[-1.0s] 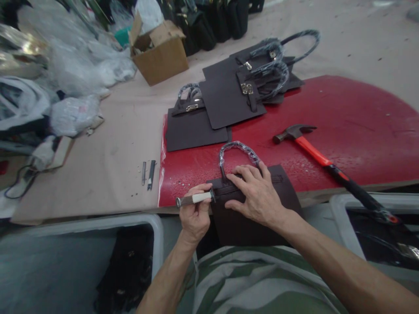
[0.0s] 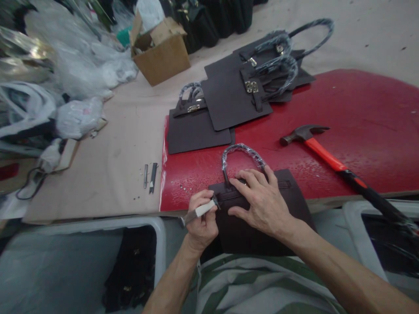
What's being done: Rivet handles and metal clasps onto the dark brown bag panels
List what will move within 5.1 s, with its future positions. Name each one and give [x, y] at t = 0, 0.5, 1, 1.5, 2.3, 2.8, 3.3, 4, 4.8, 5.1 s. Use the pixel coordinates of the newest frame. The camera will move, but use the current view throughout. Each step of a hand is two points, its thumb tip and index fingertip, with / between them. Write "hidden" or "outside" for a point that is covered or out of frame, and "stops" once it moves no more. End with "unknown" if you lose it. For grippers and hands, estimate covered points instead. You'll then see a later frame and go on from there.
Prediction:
claw hammer with orange and black handle: [340, 169] [340, 169] [340, 169] [340, 169] [340, 169] [329, 159] [347, 180] outside [348, 162] [348, 162]
dark brown bag panel with handle: [259, 227] [260, 222] [260, 222] [260, 222] [260, 222] [263, 219] [263, 219] [263, 219] [263, 226] [261, 224]
pronged metal punch with pale band: [201, 210] [197, 216] [198, 211] [201, 212] [209, 205] [213, 195] [219, 189] [218, 187] [213, 196] [187, 185]
left hand: [213, 205]/[211, 202] [213, 208]/[208, 203] [213, 205]/[211, 199] [215, 205]/[217, 197] [218, 200]/[222, 196] [218, 200]/[223, 196] [220, 200]/[224, 197] [220, 199]/[225, 197] [219, 200]/[224, 196] [203, 188]/[204, 183]
right hand: [229, 208]/[231, 180] [230, 204]/[230, 181] [229, 205]/[230, 181] [229, 205]/[230, 181] [229, 206]/[230, 181] [331, 157]/[345, 149] [329, 180]/[338, 180] unknown

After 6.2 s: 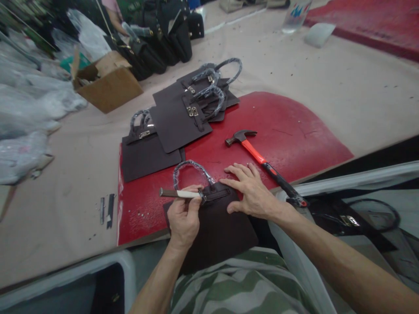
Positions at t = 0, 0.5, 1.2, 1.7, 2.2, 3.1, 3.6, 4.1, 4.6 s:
claw hammer with orange and black handle: [263, 163] [263, 163] [263, 163] [263, 163] [265, 165] [316, 233] [273, 166] [270, 164] [270, 164]
pronged metal punch with pale band: [182, 194] [199, 191] [205, 190] [211, 193] [223, 188] [224, 188] [225, 184] [182, 177] [63, 223]
left hand: [198, 195]/[198, 191] [211, 192]/[213, 187] [216, 192]/[219, 187] [220, 195]/[223, 192] [222, 195]/[228, 190] [222, 195]/[228, 193] [224, 194]/[227, 193] [193, 181]/[198, 177] [74, 225]/[75, 232]
right hand: [226, 208]/[220, 182] [226, 208]/[220, 181] [226, 207]/[221, 181] [227, 206]/[220, 182] [265, 174]/[269, 172] [339, 230]/[353, 239] [268, 169]/[272, 167] [222, 199]/[219, 179] [221, 199]/[217, 179]

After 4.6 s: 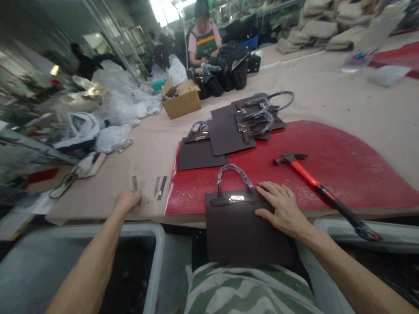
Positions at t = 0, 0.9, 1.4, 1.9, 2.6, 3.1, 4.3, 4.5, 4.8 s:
dark brown bag panel with handle: [247, 229] [246, 233] [245, 231] [238, 232] [243, 231] [241, 227] [241, 230] stops
flat black two-prong punch: [162, 188] [162, 188] [162, 188] [162, 188] [162, 188] [163, 183] [223, 200] stops
left hand: [142, 190]/[141, 196] [221, 203]/[222, 203] [215, 193]/[215, 196] [220, 196]/[221, 190] [166, 189]/[161, 195] [162, 191]/[160, 192] [226, 203]/[227, 197] stops
right hand: [257, 207]/[256, 188] [256, 200]/[257, 197] [259, 192]/[260, 196] [244, 200]/[242, 188] [237, 211]/[238, 191] [235, 216]/[236, 192] stops

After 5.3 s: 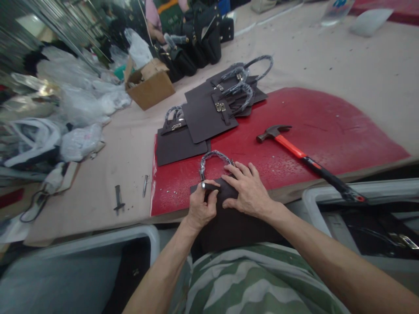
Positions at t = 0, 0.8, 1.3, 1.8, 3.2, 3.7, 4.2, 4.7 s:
claw hammer with orange and black handle: [302, 157] [294, 166] [272, 187] [297, 168] [293, 166] [293, 166] [293, 166] [293, 172]
flat black two-prong punch: [210, 187] [212, 188] [214, 189] [212, 188] [211, 188] [216, 184] stops
left hand: [215, 191]/[217, 185] [217, 191]/[220, 187] [218, 191]/[220, 186] [218, 192]/[220, 186] [216, 190]/[218, 185] [218, 188]/[223, 185] stops
right hand: [223, 202]/[222, 177] [282, 168]/[293, 170] [267, 198]/[291, 205] [290, 171]/[305, 186] [229, 201]/[225, 177] [229, 200]/[226, 177] [246, 182]/[245, 166] [282, 174]/[289, 175]

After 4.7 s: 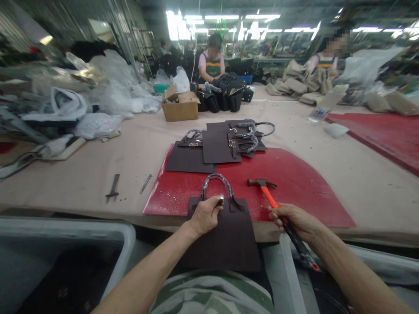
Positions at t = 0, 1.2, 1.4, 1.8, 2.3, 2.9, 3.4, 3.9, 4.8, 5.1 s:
claw hammer with orange and black handle: [276, 209] [276, 203] [272, 201] [272, 201] [272, 201] [272, 201] [272, 201] [272, 201] [274, 204] [274, 205]
flat black two-prong punch: [221, 201] [221, 203] [219, 203] [182, 181] [133, 172] [132, 176] [131, 180] stops
thin round steel punch: [145, 183] [145, 183] [145, 183] [145, 183] [145, 183] [150, 173] [211, 196] [212, 199] [219, 205] [218, 202]
left hand: [219, 206]/[224, 205] [220, 208]/[224, 204] [222, 207]/[223, 204] [187, 181]/[186, 182] [137, 176]/[134, 177] [155, 172]/[152, 176] [213, 196]/[214, 198] [212, 198]/[212, 199] [218, 205]/[223, 206] [218, 203]/[221, 205]
right hand: [269, 209]/[273, 212] [272, 201]/[272, 207] [241, 206]/[241, 192] [222, 214]/[225, 198] [223, 209]/[225, 196] [221, 214]/[223, 198] [221, 214]/[223, 197] [221, 214]/[224, 197] [272, 208]/[273, 207] [265, 197]/[269, 204]

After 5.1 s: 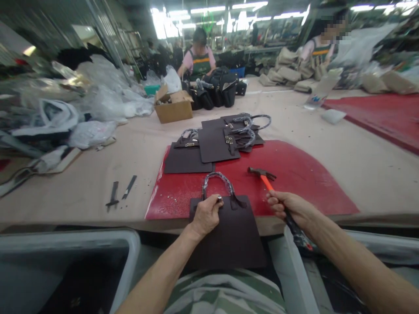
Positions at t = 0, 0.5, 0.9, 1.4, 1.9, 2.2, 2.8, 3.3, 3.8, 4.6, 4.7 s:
claw hammer with orange and black handle: [276, 199] [286, 190] [269, 206] [273, 191] stops
dark brown bag panel with handle: [227, 233] [227, 233] [227, 233] [226, 235] [224, 233] [222, 234] [196, 230] hidden hidden hidden hidden
dark brown bag panel with handle: [185, 158] [185, 158] [185, 158] [185, 158] [185, 158] [185, 158] [185, 158] [185, 158] [191, 162] [147, 151] [148, 161]
thin round steel punch: [219, 201] [219, 199] [219, 201] [218, 201] [183, 176] [185, 180] stops
left hand: [220, 201]/[223, 203] [219, 202]/[223, 204] [219, 202]/[222, 204] [221, 203]/[223, 203] [186, 178]/[185, 179] [199, 183]/[196, 187] [164, 202]/[167, 204] [121, 203]/[125, 205] [193, 137]/[188, 135] [118, 126]/[120, 130] [123, 132]/[124, 137]
right hand: [267, 191]/[271, 197] [277, 201]/[287, 214] [264, 208]/[274, 221] [234, 204]/[236, 188] [222, 211]/[226, 193] [224, 209]/[226, 193] [248, 193]/[247, 182] [236, 194]/[238, 186] stops

